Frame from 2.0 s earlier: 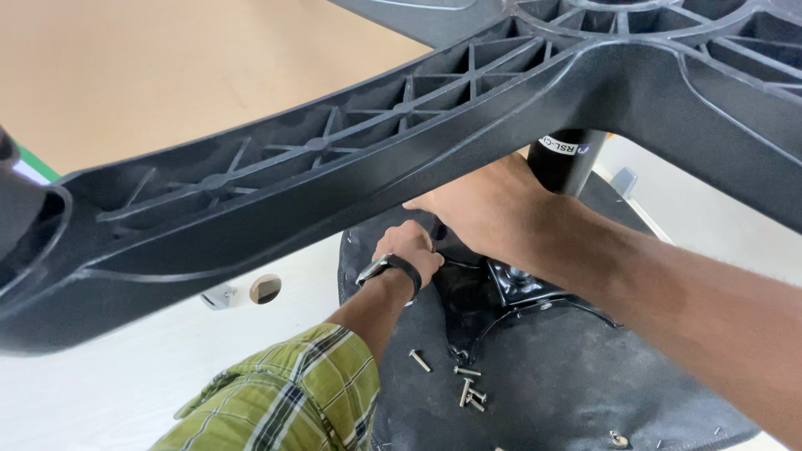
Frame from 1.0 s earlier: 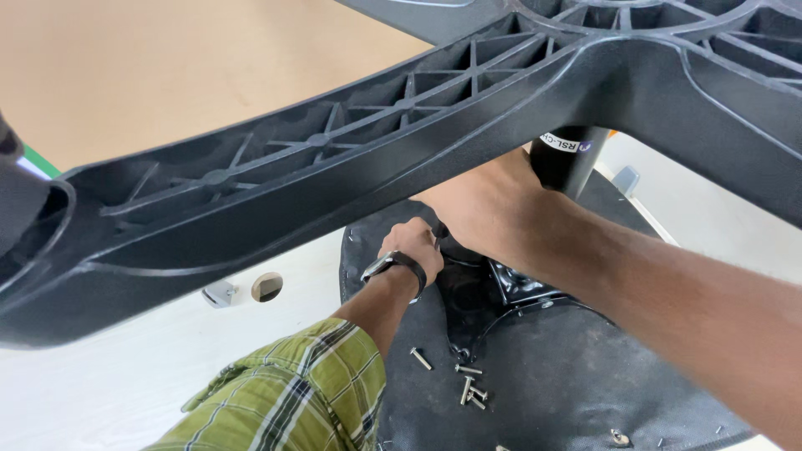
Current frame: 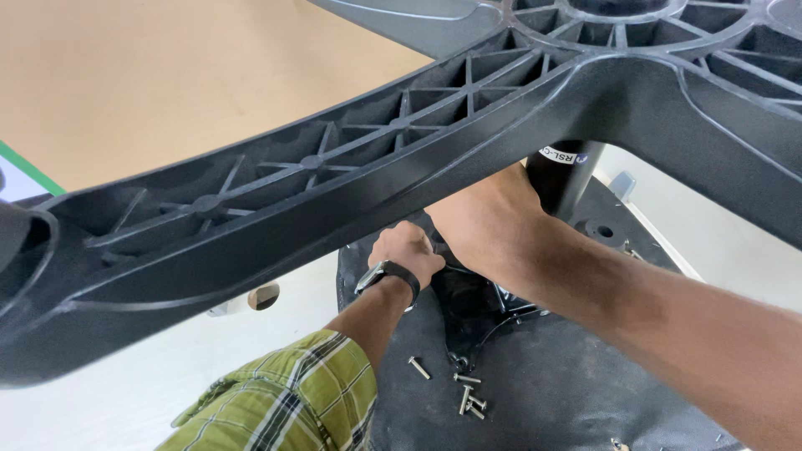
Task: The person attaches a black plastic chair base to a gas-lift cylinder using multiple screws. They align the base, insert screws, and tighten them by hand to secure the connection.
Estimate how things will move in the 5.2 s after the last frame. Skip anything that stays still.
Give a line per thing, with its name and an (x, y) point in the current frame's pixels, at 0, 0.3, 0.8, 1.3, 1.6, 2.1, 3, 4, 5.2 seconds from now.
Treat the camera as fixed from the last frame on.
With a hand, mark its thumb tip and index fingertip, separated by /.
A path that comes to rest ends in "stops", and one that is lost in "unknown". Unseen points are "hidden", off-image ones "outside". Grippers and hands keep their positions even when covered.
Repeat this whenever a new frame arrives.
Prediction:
left hand: (434, 262)/(427, 254) (430, 258)/(429, 252) (428, 246)/(421, 240) (432, 263)/(421, 256) (429, 262)/(425, 256) (426, 252)/(424, 248) (431, 267)/(422, 256) (426, 266)/(425, 262) (438, 269)/(429, 264)
right hand: (440, 193)/(450, 193) (447, 212)/(453, 194) (447, 219)/(446, 207) (453, 205)/(452, 195) (452, 217)/(453, 197) (457, 244)/(449, 224) (449, 210)/(452, 199) (444, 224)/(458, 208) (442, 218)/(451, 202)

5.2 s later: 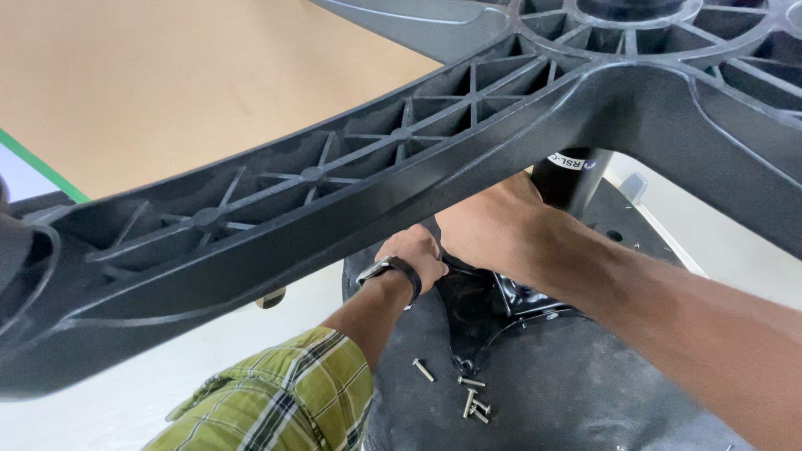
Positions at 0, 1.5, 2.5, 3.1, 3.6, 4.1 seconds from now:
left hand: (443, 270)/(434, 264) (427, 262)/(426, 257) (445, 268)/(433, 260) (431, 260)/(430, 258) (432, 266)/(434, 255) (446, 257)/(432, 254)
right hand: (448, 219)/(456, 203) (454, 235)/(438, 212) (432, 192)/(445, 190) (457, 239)/(453, 226) (470, 233)/(452, 214) (447, 229)/(453, 223)

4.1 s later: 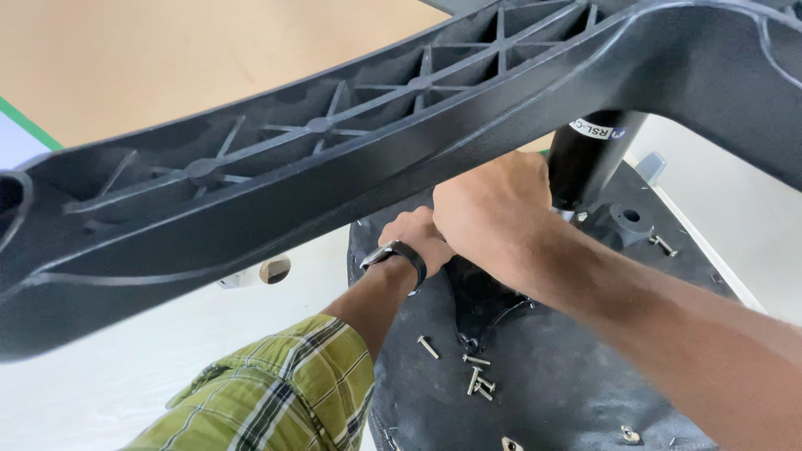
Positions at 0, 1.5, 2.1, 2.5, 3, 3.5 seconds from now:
left hand: (454, 238)/(439, 234) (437, 242)/(447, 233) (457, 239)/(444, 236) (449, 230)/(441, 225) (446, 248)/(443, 234) (445, 249)/(448, 236)
right hand: (458, 207)/(464, 201) (465, 212)/(474, 201) (458, 197)/(467, 189) (468, 228)/(469, 215) (481, 214)/(471, 185) (453, 207)/(475, 206)

